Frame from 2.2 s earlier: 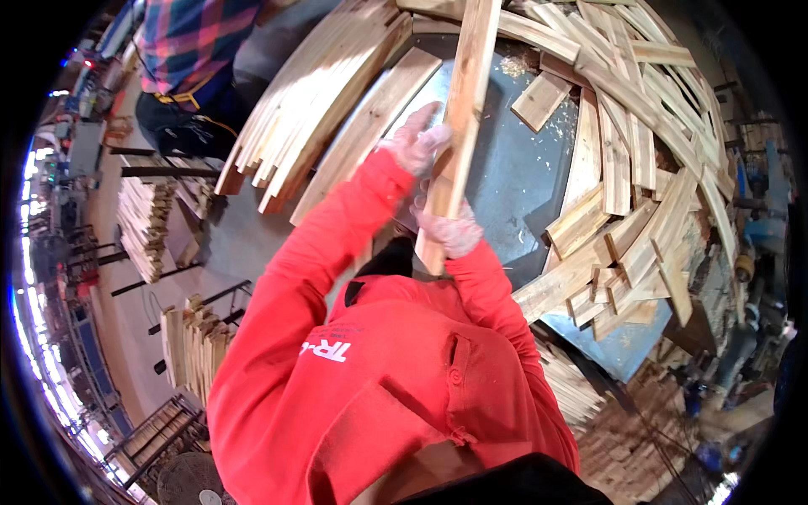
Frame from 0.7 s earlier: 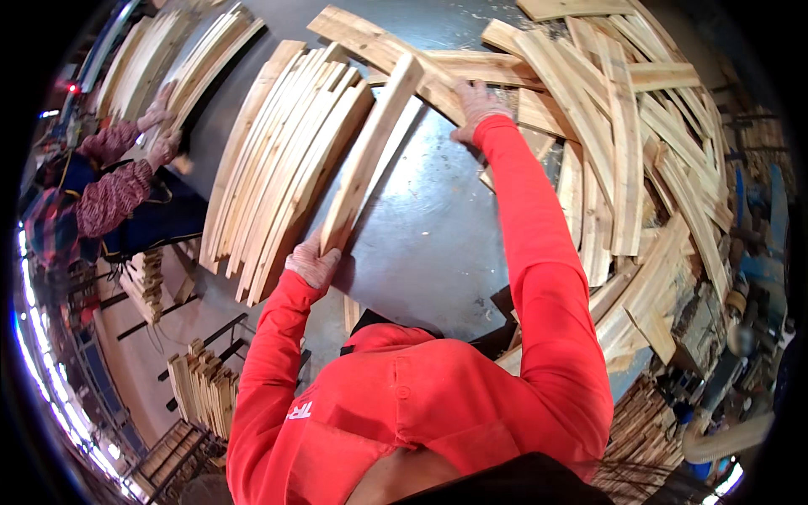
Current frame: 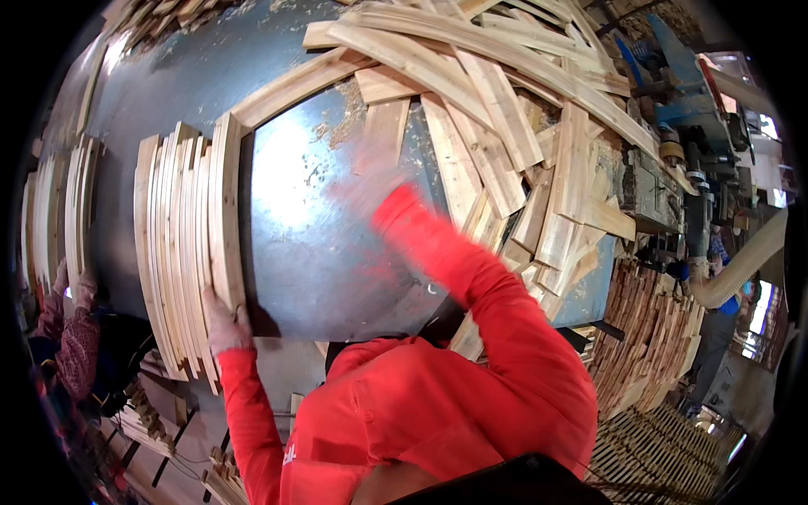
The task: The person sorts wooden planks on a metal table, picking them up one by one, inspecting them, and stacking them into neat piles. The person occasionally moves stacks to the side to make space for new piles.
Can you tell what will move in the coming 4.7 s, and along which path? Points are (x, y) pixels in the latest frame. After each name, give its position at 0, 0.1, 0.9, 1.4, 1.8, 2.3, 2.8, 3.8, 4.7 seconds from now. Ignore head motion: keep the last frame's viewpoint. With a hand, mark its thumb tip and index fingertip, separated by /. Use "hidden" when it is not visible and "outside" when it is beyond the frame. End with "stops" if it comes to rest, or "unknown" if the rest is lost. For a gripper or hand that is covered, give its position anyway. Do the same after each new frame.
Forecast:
pale wooden plank: (229, 208) (231, 219) (230, 237) (230, 237) (230, 237) (230, 237) (230, 237) (230, 237) hidden
wide wooden plank: (419, 69) (423, 66) (305, 204) (302, 185) (331, 224) (338, 206) (368, 155) (312, 210) (250, 228)
knotty wooden plank: (492, 95) (487, 71) (385, 196) (351, 207) (351, 207) (376, 175) (339, 177) (281, 200) (236, 229)
long wooden plank: hidden hidden (481, 62) (395, 60) (304, 31) (339, 32) (449, 82) (345, 202) (262, 226)
wide wooden plank: hidden hidden hidden hidden hidden hidden hidden (415, 78) (391, 81)
left hand: (240, 303)/(204, 285) (229, 315)/(190, 301) (320, 224)/(384, 216) (304, 248)/(256, 220) (354, 263)/(310, 238) (402, 271)/(359, 231) (382, 272)/(334, 235) (309, 279)/(288, 260) (261, 332)/(226, 321)
right hand: (329, 203)/(338, 151) (446, 124)/(477, 77) (422, 263)/(414, 221) (460, 118)/(453, 83) (315, 63)/(351, 32) (368, 66)/(375, 57) (474, 109)/(456, 116) (326, 329)/(336, 302) (418, 100)/(415, 55)

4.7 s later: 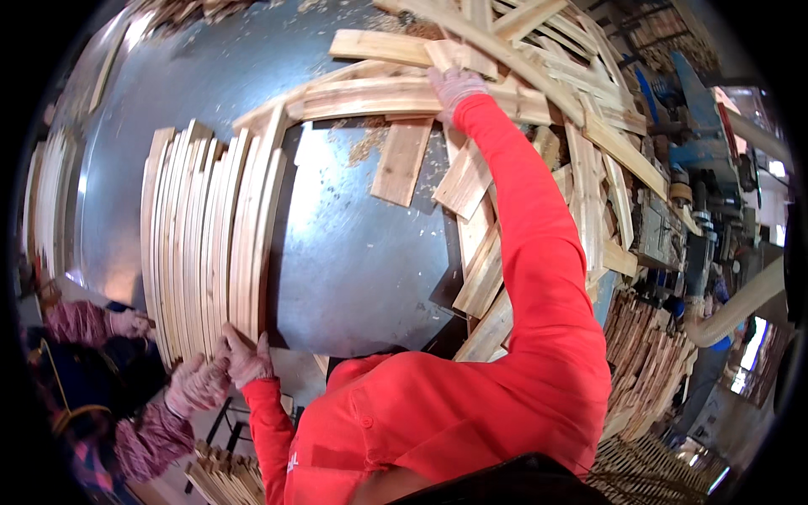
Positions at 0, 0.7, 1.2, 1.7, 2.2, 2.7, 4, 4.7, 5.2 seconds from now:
wide wooden plank: (410, 96) (356, 205) (320, 196) (322, 213) (255, 222) (203, 231) (276, 166) hidden hidden
yellowish wooden plank: (518, 63) (542, 99) (437, 42) (358, 198) (300, 226) (230, 244) (302, 180) (235, 217) hidden
long wooden plank: hidden hidden hidden hidden (510, 91) (428, 94) (346, 163) (256, 222) (218, 262)
pinkish wooden plank: hidden (475, 154) (475, 154) (475, 154) (475, 154) (475, 154) (475, 154) (428, 196) (270, 231)
stack of wooden planks: hidden hidden hidden hidden hidden hidden hidden (237, 220) (212, 250)
left hand: (259, 338)/(224, 326) (370, 245)/(366, 238) (352, 250)/(351, 242) (328, 236)/(328, 235) (324, 274)/(320, 253) (255, 307)/(226, 303) (307, 242)/(296, 227) (269, 275)/(251, 267) (250, 291)/(219, 294)
right hand: (435, 118)/(436, 70) (503, 128)/(506, 82) (497, 93)/(503, 47) (348, 225)/(359, 211) (354, 215)/(354, 181) (467, 143)/(480, 79) (346, 231)/(352, 193) (414, 235)/(457, 172) (277, 274)/(289, 214)

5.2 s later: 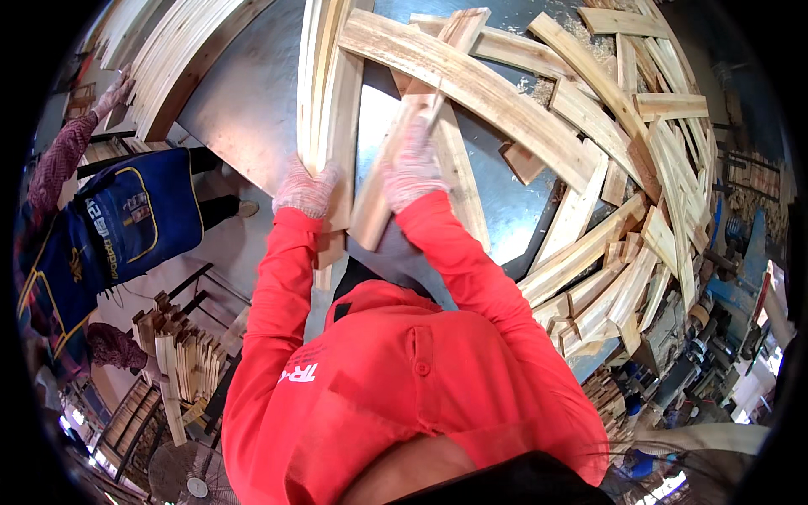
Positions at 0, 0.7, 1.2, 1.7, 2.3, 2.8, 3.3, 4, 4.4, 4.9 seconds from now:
pinkish wooden plank: (407, 126) (364, 147) (385, 97) (363, 114) (329, 97) hidden hidden hidden hidden hidden
wide wooden plank: (473, 88) (409, 114) (352, 107) (319, 93) (316, 98) hidden hidden hidden hidden hidden
knotty wooden plank: (456, 164) (456, 164) (456, 164) (456, 164) (396, 131) (316, 105) (288, 72) hidden hidden hidden
stack of wooden planks: (322, 107) (280, 107) (273, 101) (250, 95) (249, 115) (239, 96) (220, 67) (263, 18) outside outside
knotty wooden plank: hidden hidden hidden hidden hidden hidden hidden (617, 123) (571, 70) (545, 114)
pale wooden plank: hidden hidden hidden hidden hidden hidden hidden (621, 96) (601, 83) (544, 54)
left hand: (340, 169)/(297, 155) (319, 174)/(285, 136) (319, 173)/(271, 140) (312, 181)/(268, 142) (314, 183)/(271, 140) (298, 178)/(262, 131) (252, 124)/(243, 124) (187, 130)/(170, 86) (491, 154)/(484, 126) (465, 170)/(472, 147)
right hand: (380, 169)/(426, 123) (423, 161)/(409, 132) (334, 133)/(361, 129) (356, 147)/(405, 124) (386, 150)/(435, 125) (345, 145)/(336, 155) (273, 154)/(305, 116) (640, 163)/(672, 140) (599, 174)/(600, 165) (622, 120)/(644, 113)

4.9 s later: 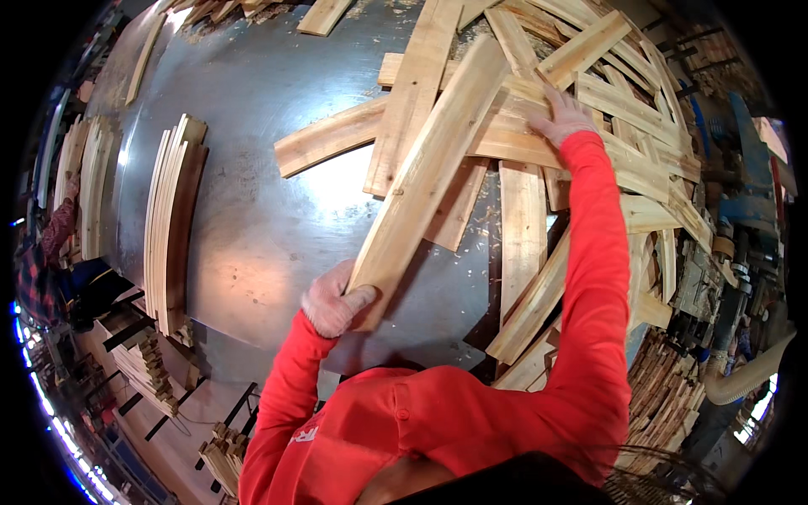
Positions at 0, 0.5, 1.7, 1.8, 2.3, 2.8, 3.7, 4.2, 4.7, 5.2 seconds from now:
knotty wooden plank: (427, 177) (338, 141) (339, 157) (329, 159) (309, 160) (294, 106) (296, 106) hidden hidden hidden
pale wooden plank: hidden (559, 208) (559, 208) (479, 168) (342, 221) (336, 230) hidden hidden hidden hidden
long wooden plank: hidden hidden hidden (449, 94) (449, 94) (431, 98) (322, 232) (290, 258) (256, 247) hidden
long wooden plank: hidden hidden hidden hidden hidden hidden (475, 78) (365, 221) (298, 266) (253, 260)
pair of wooden planks: hidden hidden hidden hidden hidden hidden (484, 144) (484, 144) (452, 131) (279, 135)
bundle of wooden planks: hidden hidden hidden hidden hidden hidden hidden (298, 241) (282, 252) (242, 262)
left hand: (370, 288)/(372, 257) (350, 206)/(348, 194) (377, 268)/(329, 230) (369, 275)/(328, 239) (363, 301)/(348, 277) (355, 301)/(355, 280) (346, 309)/(347, 289) (321, 307)/(306, 293) (294, 323)/(288, 291) (268, 327)/(240, 312)
right hand: (529, 109)/(551, 81) (397, 184)/(456, 148) (419, 25)/(469, 20) (451, 136)/(508, 105) (382, 167)/(415, 122) (478, 74)/(489, 57) (494, 109)/(483, 57) (351, 181)/(370, 177) (468, 152)/(476, 93) (370, 137)/(355, 70)

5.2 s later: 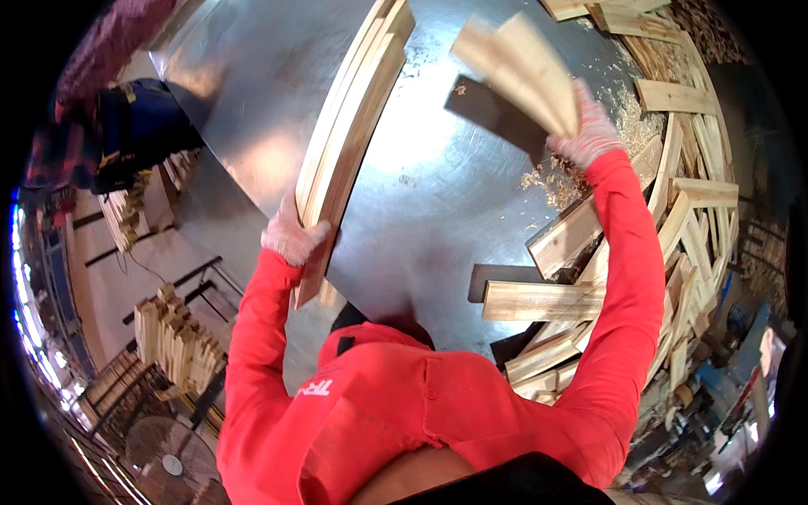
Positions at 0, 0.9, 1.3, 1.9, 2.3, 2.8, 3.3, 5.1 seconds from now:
pair of wooden planks: (524, 76) (341, 177) (364, 107) hidden hidden hidden hidden hidden
bundle of wooden planks: (341, 139) (365, 159) (354, 106) (328, 120) (310, 146) (221, 182) (268, 95) hidden
yellowish wooden plank: hidden hidden hidden (394, 113) (455, 135) (323, 130) hidden hidden
left hand: (325, 223)/(298, 187) (326, 184)/(354, 166) (356, 170)/(300, 128) (326, 174)/(279, 125) (306, 164)/(285, 122) (250, 149)/(249, 115) (256, 129)/(238, 91) (380, 253)/(394, 234)
right hand: (554, 135)/(584, 78) (385, 189)/(396, 165) (349, 199)/(362, 162) (368, 143)/(383, 133) (452, 146)/(449, 135) (326, 116)/(341, 112) (295, 147)/(303, 119) (496, 245)/(547, 213)

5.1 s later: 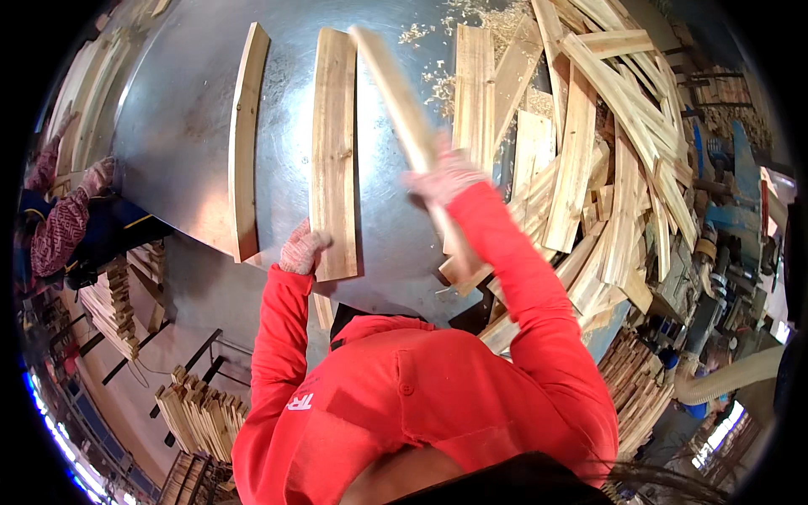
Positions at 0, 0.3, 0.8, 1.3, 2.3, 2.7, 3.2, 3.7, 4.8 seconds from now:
knotty wooden plank: (335, 154) (320, 127) (344, 149) (347, 142) (352, 129) (330, 133) (331, 115) (323, 100) hidden
pale wooden plank: (414, 139) (353, 175) (355, 157) (358, 148) (360, 139) (337, 143) (341, 123) (331, 109) hidden
pale wooden plank: (475, 107) (471, 135) (368, 163) (371, 153) (371, 147) (346, 151) (351, 128) (342, 113) hidden
pale wooden plank: (511, 82) (511, 82) (511, 82) (388, 157) (385, 167) (358, 167) (359, 134) (356, 115) hidden
long wooden plank: hidden hidden hidden hidden (517, 262) (447, 226) (373, 136) (363, 121) hidden
wide wooden plank: hidden hidden hidden hidden (520, 112) (520, 112) (494, 66) (415, 81) hidden
wide wooden plank: hidden hidden hidden hidden hidden (616, 184) (616, 184) (616, 184) (581, 158)
left hand: (322, 233)/(330, 215) (340, 228)/(338, 218) (374, 226)/(335, 194) (381, 223)/(336, 180) (368, 220)/(323, 169) (331, 231)/(293, 182) (334, 231)/(295, 185) (329, 220)/(289, 175) (323, 220)/(286, 170)
right hand: (414, 177)/(453, 132) (440, 166)/(502, 142) (404, 172)/(438, 149) (459, 197)/(495, 174) (517, 284)/(535, 249) (443, 275)/(456, 233) (460, 119)/(503, 104) (387, 111)/(415, 110) (449, 149)/(484, 116)

